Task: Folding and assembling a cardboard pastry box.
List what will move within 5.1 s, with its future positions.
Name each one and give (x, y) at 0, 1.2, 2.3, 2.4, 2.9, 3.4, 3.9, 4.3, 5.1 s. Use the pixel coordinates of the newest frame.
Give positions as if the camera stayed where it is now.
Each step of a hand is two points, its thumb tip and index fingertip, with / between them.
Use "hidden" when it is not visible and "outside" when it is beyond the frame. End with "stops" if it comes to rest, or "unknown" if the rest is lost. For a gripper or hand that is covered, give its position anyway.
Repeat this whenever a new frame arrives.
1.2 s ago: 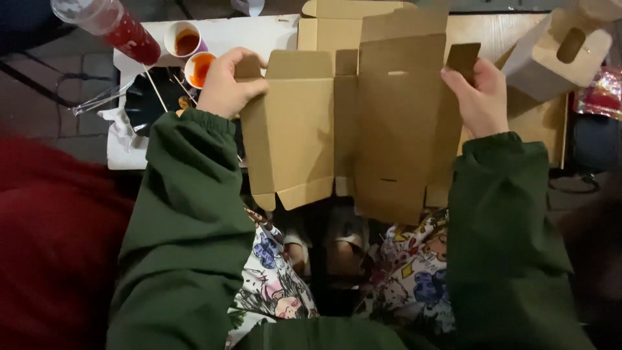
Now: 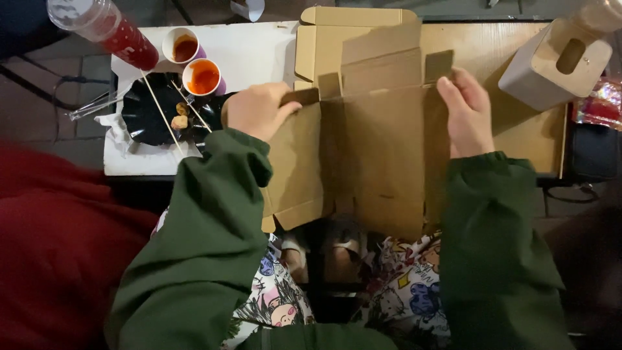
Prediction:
brown cardboard pastry box blank: (360, 141) (358, 90) (368, 82) (367, 82) (360, 82) (360, 78) (362, 84) (356, 94) (365, 104)
left hand: (293, 108)/(286, 98) (309, 129)/(311, 103) (306, 95)/(299, 97) (303, 97)/(299, 100) (292, 104)/(293, 94) (294, 102)/(293, 87) (275, 64)/(262, 69) (259, 86)/(245, 93) (275, 90)/(268, 109)
right hand: (441, 77)/(432, 73) (418, 97)/(423, 90) (423, 93)/(427, 99) (421, 94)/(425, 99) (413, 112)/(414, 106) (433, 94)/(443, 82) (464, 78)/(473, 93) (454, 108)/(487, 120) (463, 106)/(472, 72)

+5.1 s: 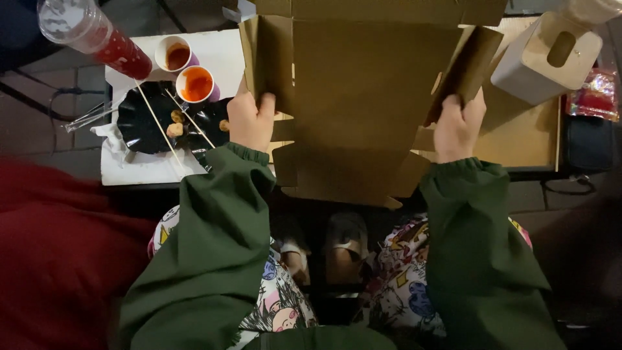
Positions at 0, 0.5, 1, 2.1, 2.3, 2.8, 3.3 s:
brown cardboard pastry box blank: (358, 105) (354, 107) (345, 111) (349, 119) (346, 122) (349, 130) (354, 133)
left hand: (267, 95)/(262, 113) (267, 93)/(271, 74) (268, 107)/(268, 95) (291, 111)/(270, 83) (292, 91)/(273, 71) (294, 94)/(279, 79) (285, 100)/(276, 88)
right hand: (455, 103)/(462, 69) (434, 100)/(431, 80) (403, 128)/(415, 93) (418, 101)/(435, 84) (417, 101)/(432, 86) (417, 96)/(428, 86) (427, 94)/(438, 84)

